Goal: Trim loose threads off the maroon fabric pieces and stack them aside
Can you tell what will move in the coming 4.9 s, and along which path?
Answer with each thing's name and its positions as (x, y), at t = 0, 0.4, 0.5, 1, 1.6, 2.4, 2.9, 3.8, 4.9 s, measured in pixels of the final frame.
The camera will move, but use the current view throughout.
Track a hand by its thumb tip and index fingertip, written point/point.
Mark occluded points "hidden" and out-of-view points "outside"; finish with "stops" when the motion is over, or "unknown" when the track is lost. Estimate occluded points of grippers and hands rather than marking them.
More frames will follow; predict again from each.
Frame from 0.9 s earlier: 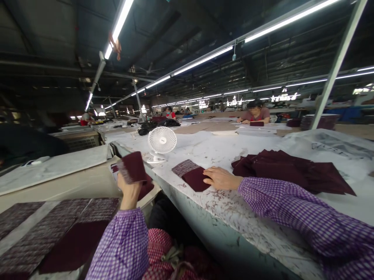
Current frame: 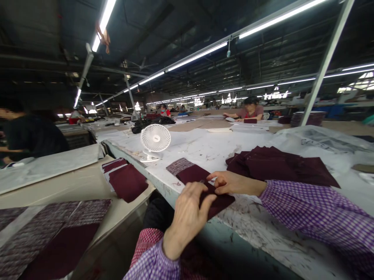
maroon fabric piece: (215, 200) (215, 207) (216, 204) (215, 206) (215, 206) (214, 207) (213, 206) stops
left hand: (211, 195)/(207, 191) (206, 183)/(207, 181) (207, 184)/(208, 182) (207, 183)/(213, 182) (208, 182)/(214, 186) (204, 185)/(209, 185) (196, 188)/(200, 192) (186, 192)/(188, 194) (185, 202)/(189, 194)
right hand: (215, 194)/(206, 181) (221, 190)/(214, 180) (222, 188)/(216, 178) (222, 186)/(217, 187) (222, 183)/(216, 181) (218, 184)/(211, 183) (222, 186)/(209, 186) (215, 187)/(197, 189) (206, 193)/(198, 182)

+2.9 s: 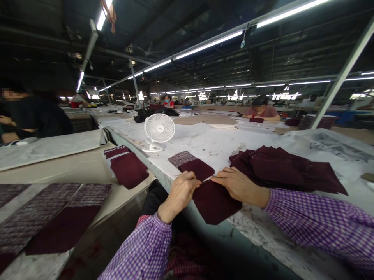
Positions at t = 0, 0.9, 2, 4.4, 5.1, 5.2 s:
maroon fabric piece: (215, 201) (215, 200) (215, 201) (274, 165) stops
maroon fabric piece: (191, 165) (191, 165) (191, 165) hidden (212, 186) (217, 201)
left hand: (199, 182)/(202, 187) (188, 185)/(190, 187) (187, 195)/(191, 187) unknown
right hand: (225, 183)/(211, 181) (218, 183)/(199, 183) (208, 188)/(200, 176) (202, 166)/(201, 166) (214, 190)/(207, 181) (216, 190)/(207, 179)

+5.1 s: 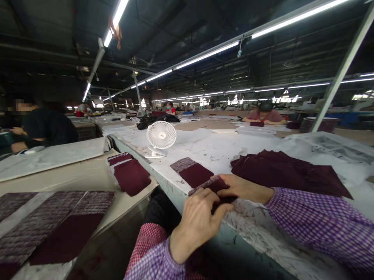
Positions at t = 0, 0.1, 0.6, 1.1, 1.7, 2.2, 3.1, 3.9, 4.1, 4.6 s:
maroon fabric piece: (214, 191) (220, 206) (214, 202) (215, 203) (215, 202) (215, 202) (211, 201) (210, 201) stops
left hand: (224, 201)/(219, 202) (215, 187)/(211, 187) (209, 180)/(213, 178) (210, 180)/(214, 181) (213, 179)/(213, 183) (201, 184)/(205, 187) (187, 186)/(189, 185) (188, 188)/(190, 191) (188, 188)/(190, 191) (183, 188)/(186, 186)
right hand: (216, 195)/(208, 186) (217, 195)/(209, 184) (223, 180)/(218, 178) (222, 182)/(216, 183) (222, 182)/(212, 175) (221, 182)/(211, 180) (217, 184)/(198, 185) (218, 182)/(199, 185) (216, 174)/(204, 177) (201, 189)/(189, 189)

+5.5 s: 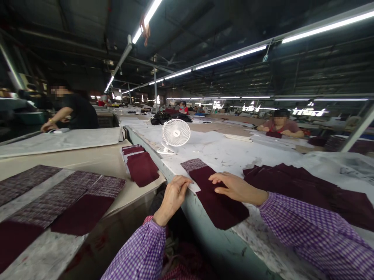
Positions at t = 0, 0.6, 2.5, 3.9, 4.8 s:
maroon fabric piece: (223, 207) (286, 179) (292, 183) stops
maroon fabric piece: (199, 171) (199, 171) (186, 164) (223, 208) (223, 207)
left hand: (188, 182)/(193, 182) (216, 188)/(215, 184) (191, 169)/(189, 178) (224, 186)/(227, 190) (208, 185)/(212, 190)
right hand: (215, 190)/(207, 182) (287, 168)/(286, 165) (212, 168)/(209, 171) (237, 186)/(230, 183) unknown

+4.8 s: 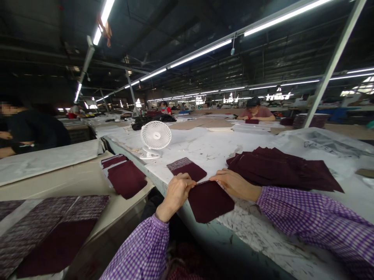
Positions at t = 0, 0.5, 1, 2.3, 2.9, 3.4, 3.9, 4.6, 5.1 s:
maroon fabric piece: (210, 201) (209, 201) (209, 201) (263, 167) (269, 165) stops
maroon fabric piece: (186, 169) (186, 169) (186, 169) (186, 169) (191, 174) (187, 172) (190, 178) (197, 189) (208, 202)
left hand: (193, 183)/(198, 187) (191, 185)/(194, 188) (182, 186)/(185, 185) (196, 182)/(193, 180) (190, 180)/(191, 181) (183, 166)/(185, 170) unknown

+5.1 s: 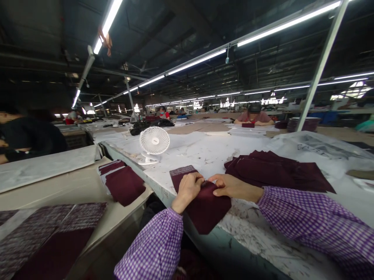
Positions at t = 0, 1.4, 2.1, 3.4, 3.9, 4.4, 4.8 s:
left hand: (201, 178)/(205, 182) (205, 184)/(208, 182) (208, 184)/(212, 189) (196, 188)/(199, 193) (189, 186)/(192, 187) (187, 191)/(189, 194) (183, 191)/(186, 195)
right hand: (213, 195)/(208, 183) (216, 180)/(211, 176) (218, 182)/(214, 184) (217, 186)/(207, 190) (213, 187)/(198, 189) (211, 189)/(197, 189) (208, 191)/(190, 192)

